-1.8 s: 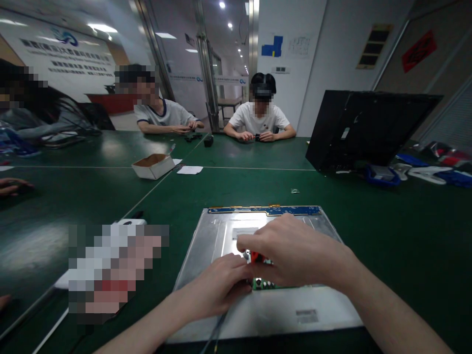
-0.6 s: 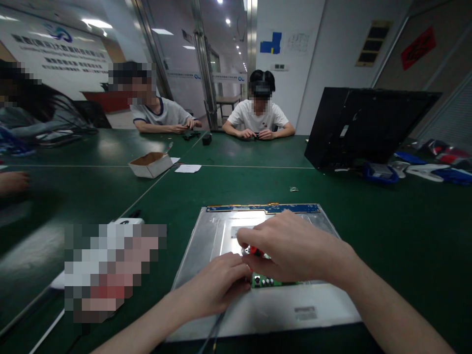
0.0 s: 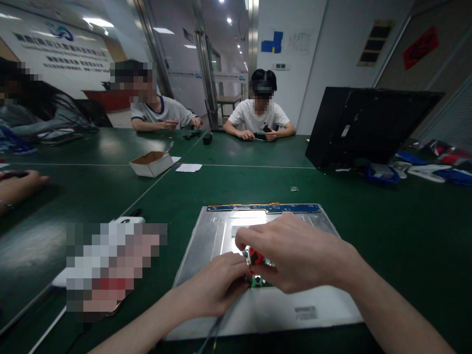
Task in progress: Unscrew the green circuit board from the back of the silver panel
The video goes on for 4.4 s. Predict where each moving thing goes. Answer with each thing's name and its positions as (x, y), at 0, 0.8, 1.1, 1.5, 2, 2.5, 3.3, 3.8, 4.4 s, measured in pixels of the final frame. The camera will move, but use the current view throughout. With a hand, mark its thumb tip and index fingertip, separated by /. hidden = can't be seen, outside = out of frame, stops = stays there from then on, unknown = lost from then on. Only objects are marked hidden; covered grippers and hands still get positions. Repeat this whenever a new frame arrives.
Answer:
right hand: (256, 270)/(248, 259) (250, 269)/(254, 264) (252, 278)/(256, 267) (254, 280)/(252, 261) (252, 277)/(255, 264) (252, 277)/(256, 262) (257, 275)/(253, 260) (254, 275)/(250, 258) (253, 267)/(247, 254)

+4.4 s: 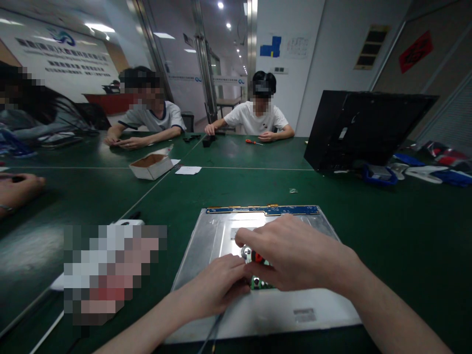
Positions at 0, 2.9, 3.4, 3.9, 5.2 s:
right hand: (251, 269)/(245, 256) (250, 273)/(253, 266) (251, 272)/(254, 267) (252, 269)/(252, 263) (252, 267)/(253, 263)

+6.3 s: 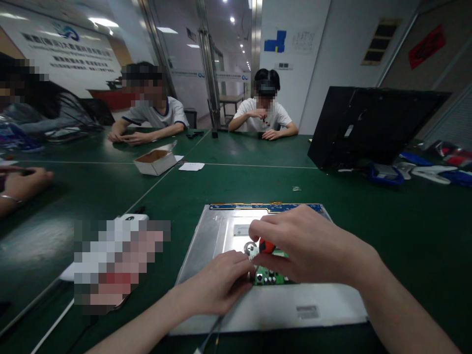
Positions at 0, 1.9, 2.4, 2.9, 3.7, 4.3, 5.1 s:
orange and black screwdriver: (265, 247) (317, 217) (321, 211) (319, 213) (327, 211) (327, 206) (305, 215)
right hand: (260, 260)/(261, 253) (318, 210)/(310, 216) (324, 205)/(314, 211) (321, 206)/(314, 213) (327, 203)/(325, 206) (325, 214)/(322, 202) (306, 221)/(304, 216)

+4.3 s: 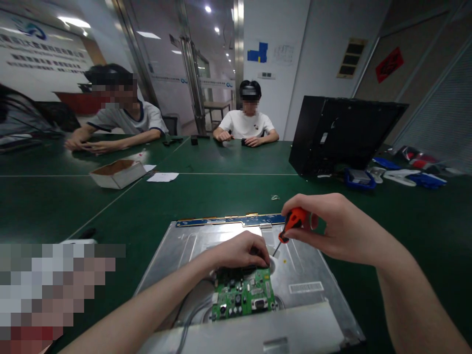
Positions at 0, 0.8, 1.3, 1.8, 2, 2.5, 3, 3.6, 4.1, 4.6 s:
orange and black screwdriver: (291, 226) (272, 234) (275, 234) (271, 245) (273, 241) stops
right hand: (288, 236)/(285, 222) (273, 242)/(271, 235) (270, 242)/(275, 234) (267, 251)/(269, 250) (267, 247)/(274, 246) (266, 244)/(272, 243) (268, 242)/(274, 243) (265, 239)/(271, 238) stops

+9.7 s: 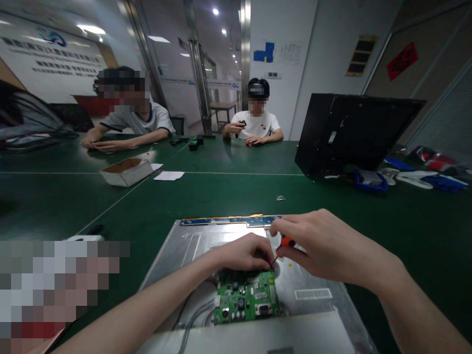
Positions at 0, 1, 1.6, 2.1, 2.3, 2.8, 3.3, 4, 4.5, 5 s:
right hand: (283, 247)/(282, 245) (276, 246)/(278, 245) (280, 254)/(272, 248) (278, 248)/(277, 246) (281, 256)/(276, 250) (279, 250)/(278, 247) (277, 253)/(280, 250) (276, 246)/(278, 244) (281, 249)/(279, 247) (284, 252)/(280, 248)

